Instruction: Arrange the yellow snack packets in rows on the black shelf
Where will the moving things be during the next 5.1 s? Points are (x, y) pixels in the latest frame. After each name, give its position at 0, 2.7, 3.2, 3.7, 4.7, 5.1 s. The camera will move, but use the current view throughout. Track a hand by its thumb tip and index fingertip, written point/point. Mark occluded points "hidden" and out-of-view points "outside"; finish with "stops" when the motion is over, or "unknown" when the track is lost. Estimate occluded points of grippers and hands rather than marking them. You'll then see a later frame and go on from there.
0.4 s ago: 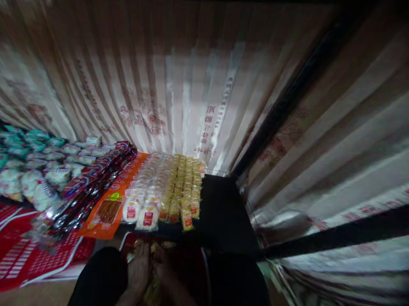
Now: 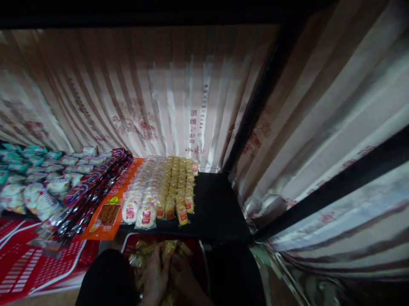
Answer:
yellow snack packet: (169, 249) (196, 173) stops

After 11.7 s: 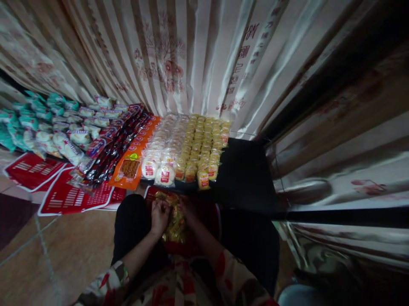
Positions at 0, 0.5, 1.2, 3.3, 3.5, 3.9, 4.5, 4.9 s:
yellow snack packet: hidden (191, 217) (230, 184) hidden hidden (224, 145) stops
left hand: (166, 207)/(167, 207) (185, 219)/(186, 218) (235, 192)/(241, 184) unknown
right hand: (179, 198)/(176, 196) (197, 224)/(196, 217) (233, 194)/(231, 184) unknown

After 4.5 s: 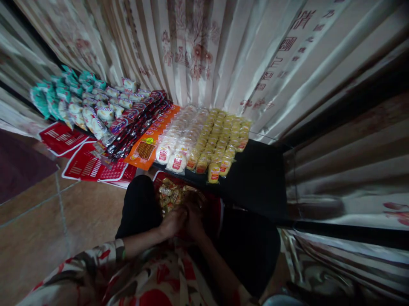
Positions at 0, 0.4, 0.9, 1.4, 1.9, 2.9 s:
yellow snack packet: hidden hidden hidden (194, 206) (225, 206) (247, 188)
left hand: (185, 212)/(188, 213) (166, 204)/(168, 199) (167, 204)/(170, 202) (188, 213)/(195, 201) (214, 207)/(220, 201) (248, 181)/(248, 181)
right hand: (185, 213)/(181, 204) (178, 210)/(173, 205) (182, 207)/(179, 203) (198, 201)/(194, 201) (240, 201)/(228, 198) (252, 192)/(257, 181)

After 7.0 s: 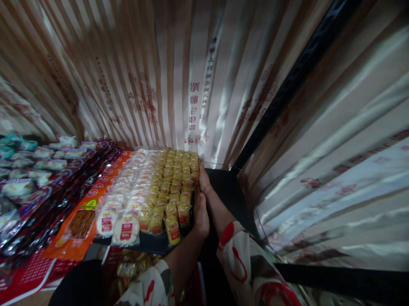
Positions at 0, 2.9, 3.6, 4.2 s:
yellow snack packet: hidden (145, 282) (169, 292) (205, 219)

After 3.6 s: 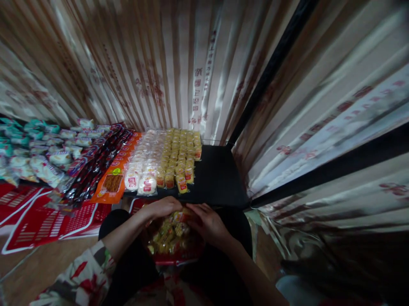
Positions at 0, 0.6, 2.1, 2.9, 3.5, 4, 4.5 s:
yellow snack packet: (185, 211) (207, 175) (200, 157) stops
left hand: (180, 210)/(175, 216) (201, 179)/(200, 172) (204, 167)/(201, 161) (206, 180)/(205, 171) (169, 230)/(175, 223) (165, 248)/(167, 246) (168, 247)/(172, 241)
right hand: (190, 221)/(185, 206) (207, 181)/(207, 178) (201, 161)/(202, 155) (204, 171)/(205, 165) (179, 223)/(172, 217) (175, 246)/(169, 244) (177, 247)/(169, 244)

